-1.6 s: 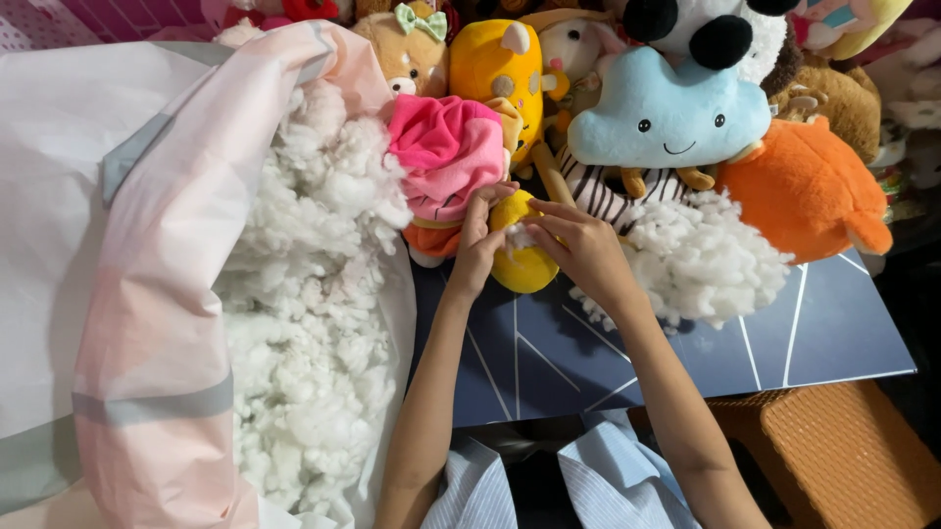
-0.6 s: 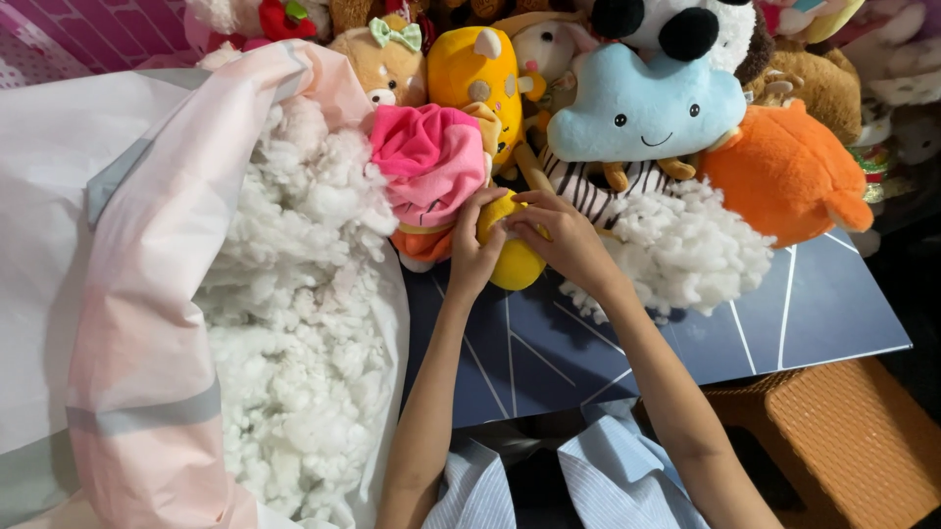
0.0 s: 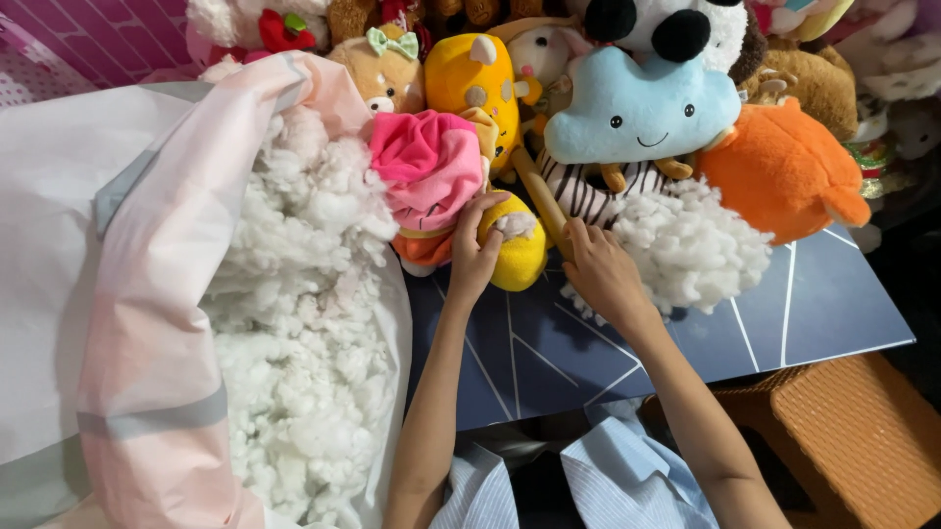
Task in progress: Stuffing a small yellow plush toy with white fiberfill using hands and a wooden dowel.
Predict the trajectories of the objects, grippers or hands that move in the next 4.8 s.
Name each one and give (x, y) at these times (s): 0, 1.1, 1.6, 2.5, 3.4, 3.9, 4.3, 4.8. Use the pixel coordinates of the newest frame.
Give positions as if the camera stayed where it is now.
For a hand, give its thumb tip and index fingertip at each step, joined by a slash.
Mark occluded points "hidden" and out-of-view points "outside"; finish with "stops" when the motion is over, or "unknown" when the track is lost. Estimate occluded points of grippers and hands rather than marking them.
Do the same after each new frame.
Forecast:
wooden dowel: (547, 207) (572, 206) (545, 199) (555, 197) (560, 193) (563, 187) (544, 184) (578, 190)
left hand: (497, 231)/(507, 194) (502, 232)/(511, 197) (520, 251)/(512, 207) (498, 230)/(504, 220) (497, 234)/(495, 237) (501, 239)/(488, 218) (507, 241)/(488, 214) (514, 241)/(493, 211)
right hand: (568, 266)/(568, 236) (609, 164)/(603, 193) (540, 157)/(551, 194) (558, 149)/(575, 184) (572, 143)/(585, 175) (589, 135)/(594, 162) (547, 135)/(559, 163) (631, 138)/(628, 170)

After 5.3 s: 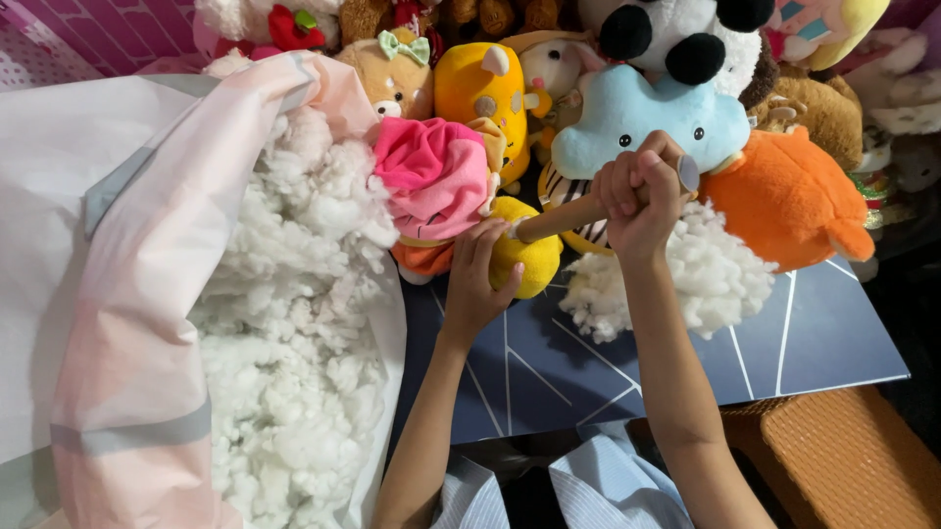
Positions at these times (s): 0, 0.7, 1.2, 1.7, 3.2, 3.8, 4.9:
wooden dowel: (595, 207) (605, 193) (597, 224) (576, 230) (624, 221) (655, 224) (655, 237)
left hand: (520, 265)/(510, 223) (530, 257)/(496, 220) (540, 269)/(507, 221) (539, 274)/(506, 214) (547, 274)/(519, 222) (556, 293)/(514, 222) (554, 277)/(512, 221)
right hand: (646, 152)/(641, 182) (677, 140)/(663, 168) (648, 190)/(641, 214) (615, 195)/(609, 220) (693, 175)/(680, 198) (734, 185)/(720, 211) (748, 207)/(733, 232)

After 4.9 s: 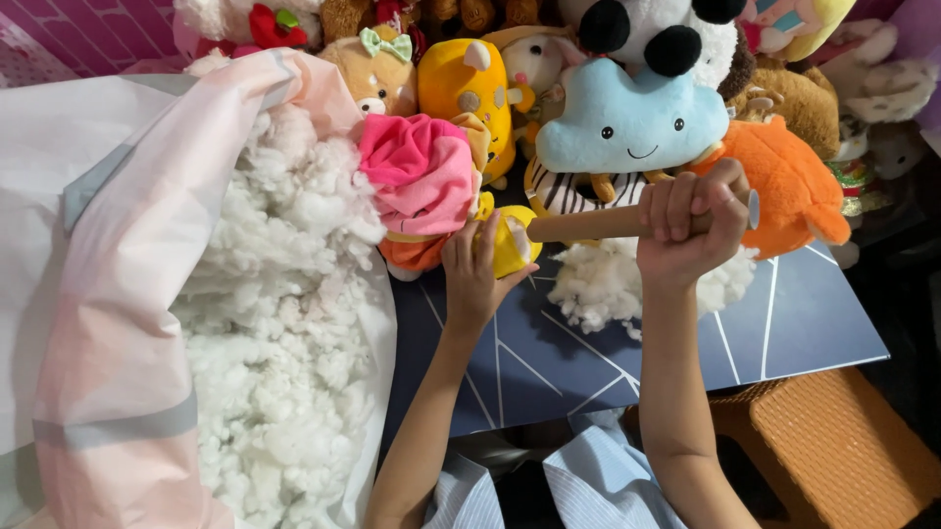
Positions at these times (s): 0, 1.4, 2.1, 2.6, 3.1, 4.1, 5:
wooden dowel: (635, 220) (563, 211) (567, 218) (554, 208) (580, 205) (576, 194) (548, 210)
left hand: (540, 266)/(496, 211) (520, 253)/(502, 215) (522, 263)/(494, 210) (519, 257)/(491, 208) (518, 262)/(492, 207) (520, 261)/(495, 209) (514, 255)/(492, 209)
right hand: (723, 187)/(710, 213) (586, 188)/(589, 215) (601, 199)/(604, 219) (576, 182)/(579, 207) (621, 184)/(617, 205) (611, 162)/(613, 180) (564, 193)/(566, 214)

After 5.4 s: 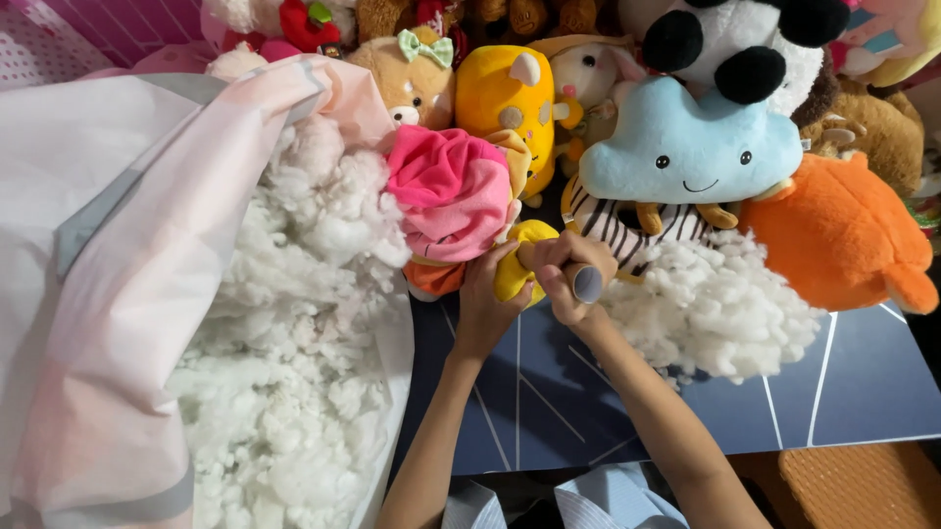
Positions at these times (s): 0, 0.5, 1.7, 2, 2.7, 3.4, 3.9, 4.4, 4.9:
small yellow plush toy: (525, 262) (537, 267) (537, 268) (535, 266) (550, 276) (545, 270) (542, 281) (535, 278) (538, 274)
wooden dowel: (557, 267) (606, 270) (619, 279) (606, 276) (681, 219) (696, 222) (704, 241) stops
left hand: (535, 283)/(515, 240) (538, 272)/(526, 256) (551, 285)/(528, 248) (548, 282)/(528, 247) (578, 306)/(545, 246) (547, 276)/(537, 232) (539, 303)/(537, 236) (543, 295)/(531, 239) (538, 285)/(517, 255)
right hand: (539, 257)/(551, 282) (628, 243)/(626, 269) (650, 254)/(645, 276) (617, 247)/(616, 272) (728, 197)/(715, 196) (754, 239)/(756, 207) (540, 276)/(546, 237) (542, 272)/(548, 240) (552, 275)/(564, 248)

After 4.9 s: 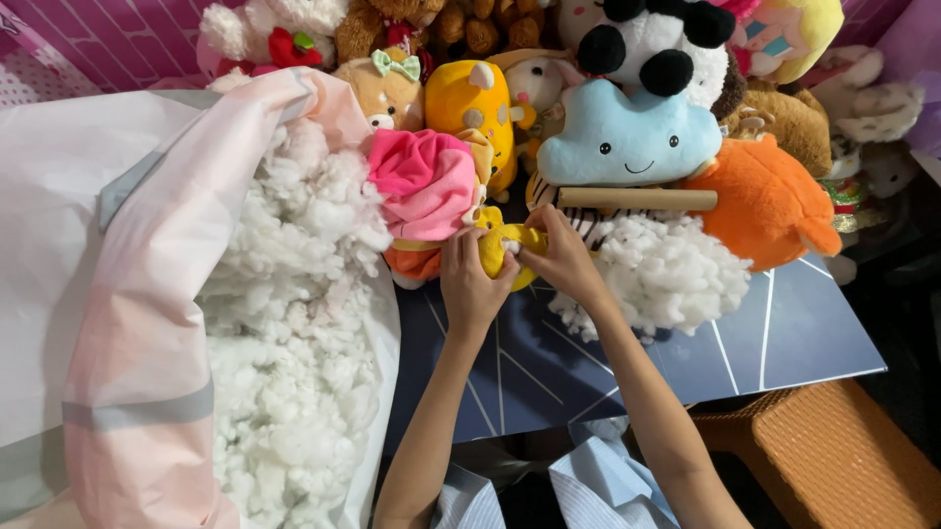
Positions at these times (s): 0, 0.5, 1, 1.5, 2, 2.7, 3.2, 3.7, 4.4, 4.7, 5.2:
small tuft of white fiberfill: hidden hidden hidden hidden hidden (680, 259) (641, 172) (517, 244) (520, 250) (555, 228) (532, 249)
left hand: (507, 257)/(486, 231) (491, 252)/(489, 232) (500, 237)/(493, 214) (504, 238)/(490, 222) (502, 234)/(494, 226) (503, 234)/(495, 227) (506, 232)/(497, 225) (505, 244)/(496, 232) (510, 246)/(509, 240) (509, 242)/(498, 241) (504, 242)/(498, 236)
right hand: (518, 249)/(527, 224) (509, 252)/(519, 226) (515, 228)/(520, 217) (513, 228)/(523, 218) (543, 226)/(541, 214) (662, 276)/(653, 254) (647, 172)/(643, 154) (532, 244)/(517, 226) (514, 253)/(515, 219) (550, 229)/(556, 220) (533, 250)/(525, 240)

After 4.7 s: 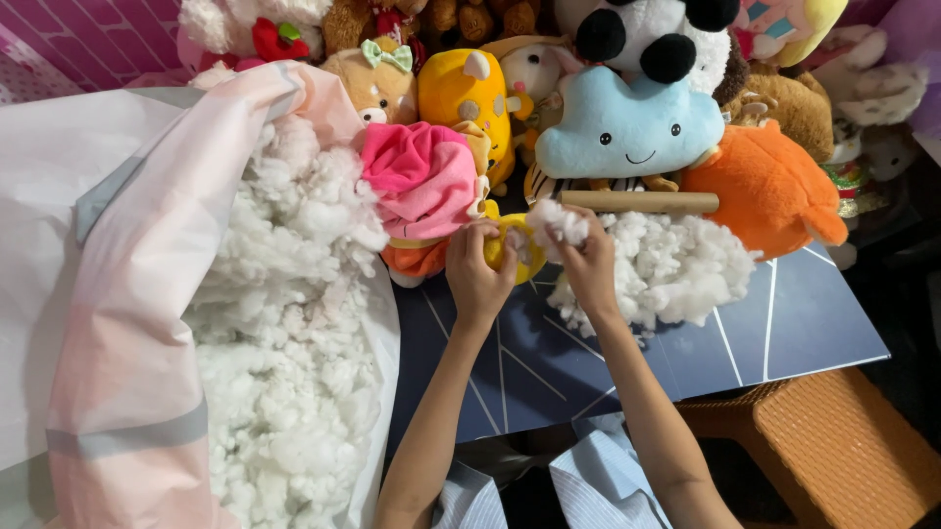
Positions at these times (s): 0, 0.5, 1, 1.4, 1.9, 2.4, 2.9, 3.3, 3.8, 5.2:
small tuft of white fiberfill: (556, 223) (533, 246) (521, 251) (523, 235) (510, 223) (511, 237) (517, 236) (521, 235) (512, 243) (507, 243)
left hand: (508, 239)/(498, 238) (504, 239)/(497, 233) (499, 238)/(497, 233) (502, 230)/(502, 230) (501, 232)/(500, 233) (496, 224)/(496, 226) (504, 228)/(506, 231) (495, 225)/(496, 226) (500, 229)/(501, 229) (493, 223)/(494, 225)
right hand: (550, 224)/(556, 215) (533, 246)/(525, 237) (534, 256)/(518, 243) (525, 246)/(512, 193) (516, 229)/(515, 215) (510, 241)/(505, 236) (511, 230)/(516, 215) (523, 225)/(511, 207) (513, 241)/(499, 213) (524, 243)/(515, 235)

